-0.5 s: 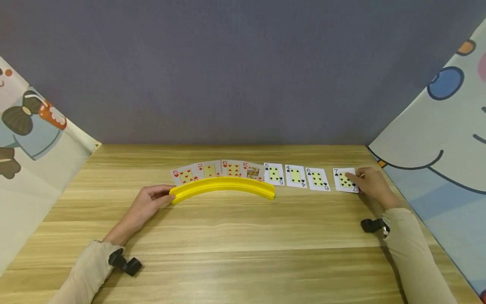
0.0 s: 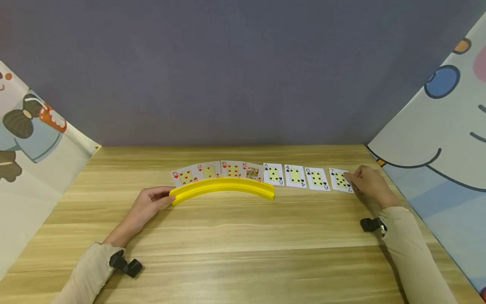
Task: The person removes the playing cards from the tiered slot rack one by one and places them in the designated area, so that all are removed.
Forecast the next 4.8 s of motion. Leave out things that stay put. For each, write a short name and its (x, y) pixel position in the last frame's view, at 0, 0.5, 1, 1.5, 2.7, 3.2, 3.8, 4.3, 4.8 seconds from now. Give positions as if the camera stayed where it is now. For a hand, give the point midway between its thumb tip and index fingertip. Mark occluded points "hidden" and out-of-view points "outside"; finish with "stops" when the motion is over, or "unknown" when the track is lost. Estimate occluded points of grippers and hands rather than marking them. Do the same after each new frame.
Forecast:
king of diamonds card: (252, 174) (252, 174) (252, 174) (252, 174) (252, 174) (253, 174) (264, 164) (283, 171) (293, 189)
right hand: (353, 178) (348, 173) (327, 167) (295, 165) (260, 178) (259, 177) (271, 166) (294, 173) (304, 191)

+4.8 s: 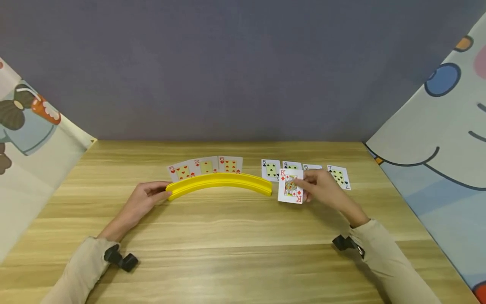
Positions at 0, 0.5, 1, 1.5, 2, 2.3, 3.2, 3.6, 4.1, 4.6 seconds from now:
king of diamonds card: (291, 186) (286, 197) (284, 199) (284, 200) (282, 199) (280, 202) stops
right hand: (302, 188) (295, 199) (295, 201) (296, 200) (295, 199) (294, 188) (253, 160) (231, 153) (229, 165) (230, 163)

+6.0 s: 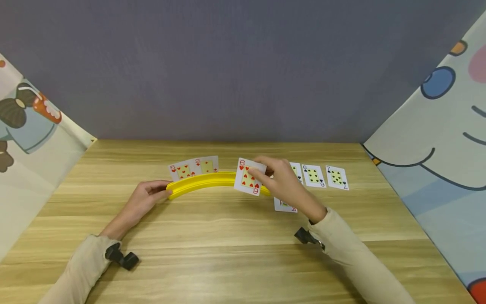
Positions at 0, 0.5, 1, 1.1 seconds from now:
six of hearts card: (250, 177) (271, 182) (297, 183) (302, 183)
right hand: (250, 169) (272, 176) (300, 176) (304, 178)

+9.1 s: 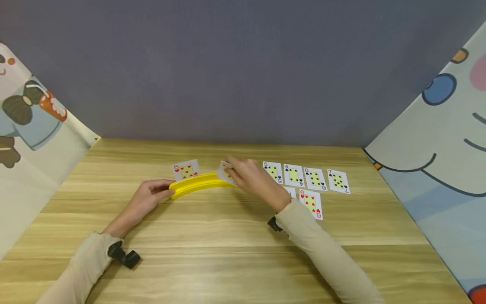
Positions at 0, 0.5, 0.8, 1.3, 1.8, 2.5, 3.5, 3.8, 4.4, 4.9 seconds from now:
two of diamonds card: (227, 173) (243, 184) (257, 183) (272, 183) (295, 183) (318, 189) (334, 203) (333, 206) (334, 209) (335, 210)
right hand: (228, 171) (245, 181) (260, 182) (276, 183) (296, 183) (315, 189) (331, 198) (334, 202) stops

